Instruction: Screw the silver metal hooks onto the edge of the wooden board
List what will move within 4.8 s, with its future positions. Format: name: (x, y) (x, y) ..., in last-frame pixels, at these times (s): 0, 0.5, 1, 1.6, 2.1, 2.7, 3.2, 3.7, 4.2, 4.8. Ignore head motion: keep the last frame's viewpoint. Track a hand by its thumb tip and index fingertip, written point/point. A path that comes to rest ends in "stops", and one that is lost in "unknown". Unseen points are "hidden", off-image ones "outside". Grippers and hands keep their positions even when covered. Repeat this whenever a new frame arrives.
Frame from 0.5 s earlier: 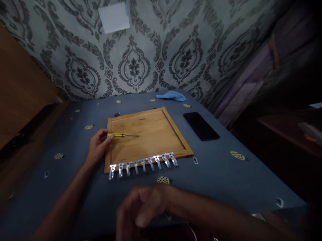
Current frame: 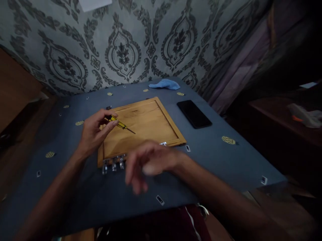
yellow-handled screwdriver: (121, 125) (148, 129) (153, 130) (156, 132) (157, 135) (159, 137) (158, 132) (164, 131) (166, 132) hidden
left hand: (118, 120)/(117, 116) (148, 124)/(149, 121) (155, 126)/(156, 125) (157, 130)/(159, 127) (160, 135)/(162, 130) (164, 138)/(168, 134) (160, 131)/(162, 129) (168, 131)/(176, 127) (176, 129)/(178, 129) (176, 132)/(176, 130)
right hand: (145, 171)/(129, 180) (164, 126)/(160, 129) (164, 128)/(165, 139) (163, 129)/(165, 140) (163, 130)/(163, 140) (162, 130)/(163, 140) (162, 130)/(163, 140) (163, 130)/(165, 141) (164, 131)/(166, 141) (164, 134)/(167, 140)

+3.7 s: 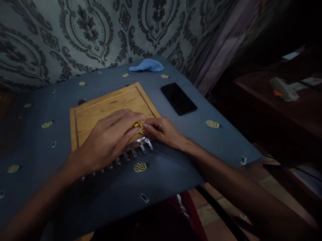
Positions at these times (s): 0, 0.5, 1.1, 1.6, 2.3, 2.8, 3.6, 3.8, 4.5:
left hand: (139, 129)/(149, 123) (150, 124)/(154, 123) (153, 128)/(153, 124) (149, 124)/(149, 118) (152, 128)/(147, 124) (145, 129)/(148, 124) (145, 129)/(140, 131) (145, 129)/(139, 130) (134, 128)/(132, 130)
right hand: (142, 124)/(146, 135) (142, 125)/(147, 135) (144, 127)/(148, 134) (142, 125)/(147, 134) (142, 125)/(145, 134) (142, 125)/(148, 134) (142, 124)/(146, 135) (143, 122)/(145, 131) (145, 118)/(147, 127)

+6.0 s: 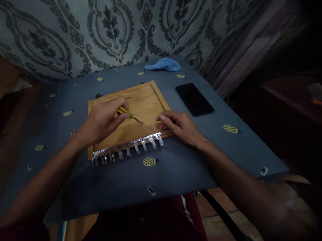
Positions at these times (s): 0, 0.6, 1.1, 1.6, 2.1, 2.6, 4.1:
yellow-handled screwdriver: (129, 114) (113, 113) (114, 114) (112, 113) (111, 113) (103, 114) (103, 134)
left hand: (128, 114)/(126, 112) (105, 116)/(104, 116) (102, 115)/(101, 115) (106, 119)/(106, 117) (103, 117)/(104, 119) (93, 110)/(93, 112) (101, 124)/(102, 128)
right hand: (158, 117)/(158, 124) (170, 104)/(168, 112) (212, 94)/(232, 83) (196, 93)/(196, 89) (122, 131)/(119, 133) stops

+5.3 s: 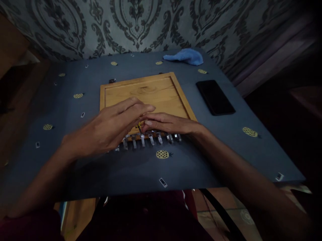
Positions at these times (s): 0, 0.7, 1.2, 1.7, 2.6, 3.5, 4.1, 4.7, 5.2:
yellow-handled screwdriver: (139, 125) (137, 121) (136, 119) (138, 118) (133, 118) (137, 120) (137, 121) (134, 121) (131, 118)
left hand: (137, 122)/(161, 113) (149, 126)/(149, 121) (147, 123)/(148, 118) (144, 122)/(149, 114) (135, 116)/(142, 104) (141, 123)/(150, 116) (145, 122)/(146, 121) (143, 123)/(144, 117) (138, 122)/(139, 118)

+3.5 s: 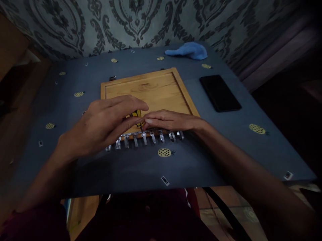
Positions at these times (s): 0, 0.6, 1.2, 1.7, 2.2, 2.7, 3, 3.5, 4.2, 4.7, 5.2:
yellow-handled screwdriver: (138, 117) (137, 119) (135, 118) (131, 116) (118, 102) (112, 92) (121, 100) (120, 99) hidden hidden hidden
black smartphone: (220, 92) (220, 92) (220, 92) (220, 92) (220, 92) (220, 92) (220, 92) (241, 83) hidden (94, 93) (109, 107)
left hand: (141, 120)/(150, 113) (146, 120)/(147, 118) (144, 120)/(145, 115) (139, 119)/(139, 115) (123, 97)/(123, 94) (112, 85)/(110, 85) (114, 98)/(112, 100) (116, 103)/(115, 102) (118, 78)/(123, 76) (52, 46)/(89, 45) (66, 50)/(118, 48)
right hand: (144, 122)/(138, 128) (144, 122)/(138, 128) (145, 120)/(135, 124) (145, 120)/(136, 124) (145, 117)/(138, 123) (172, 90)/(165, 95) (229, 75)/(228, 71) (213, 102)/(239, 84) (217, 80)/(210, 78) (107, 111)/(127, 80) (130, 97)/(98, 117)

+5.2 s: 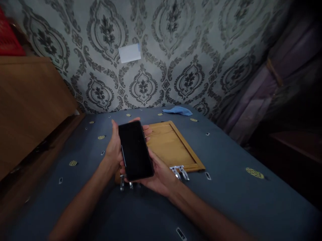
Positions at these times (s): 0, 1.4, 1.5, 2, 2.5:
black smartphone: (135, 151) (144, 150) (144, 150) (145, 154) (145, 155)
left hand: (114, 119)/(139, 118) (114, 134)/(126, 132) (128, 160)/(136, 148) (139, 192)/(142, 171) (128, 179)/(130, 161)
right hand: (145, 144)/(124, 156) (151, 141)/(134, 150) (150, 142)/(136, 147) (150, 146)/(138, 148) (150, 146)/(135, 150)

